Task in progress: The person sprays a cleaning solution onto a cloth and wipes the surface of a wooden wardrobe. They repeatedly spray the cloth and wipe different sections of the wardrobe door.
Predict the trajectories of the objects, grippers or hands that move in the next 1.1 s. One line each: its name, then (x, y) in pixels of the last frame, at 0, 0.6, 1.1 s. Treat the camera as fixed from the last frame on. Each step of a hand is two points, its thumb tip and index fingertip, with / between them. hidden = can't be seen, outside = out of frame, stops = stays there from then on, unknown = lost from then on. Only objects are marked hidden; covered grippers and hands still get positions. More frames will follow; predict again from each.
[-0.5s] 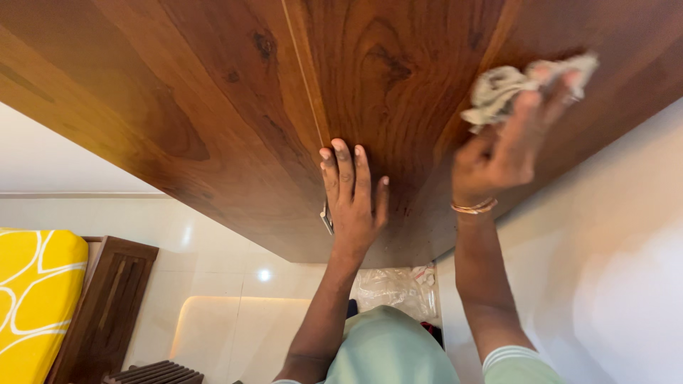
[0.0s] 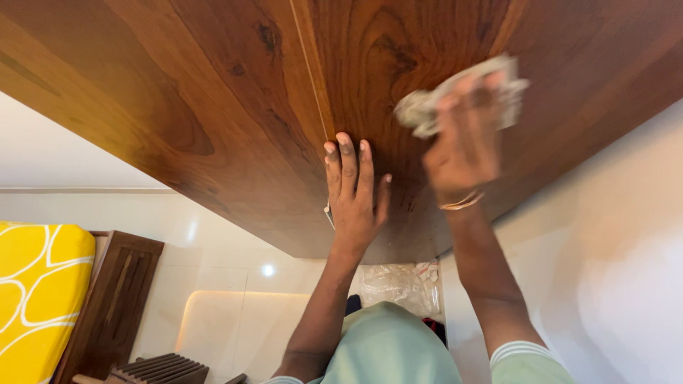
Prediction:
crumpled off-white cloth: (461, 96) (472, 120) (493, 152)
right hand: (461, 120)/(449, 96) (448, 136)/(464, 113) (488, 165)/(475, 143)

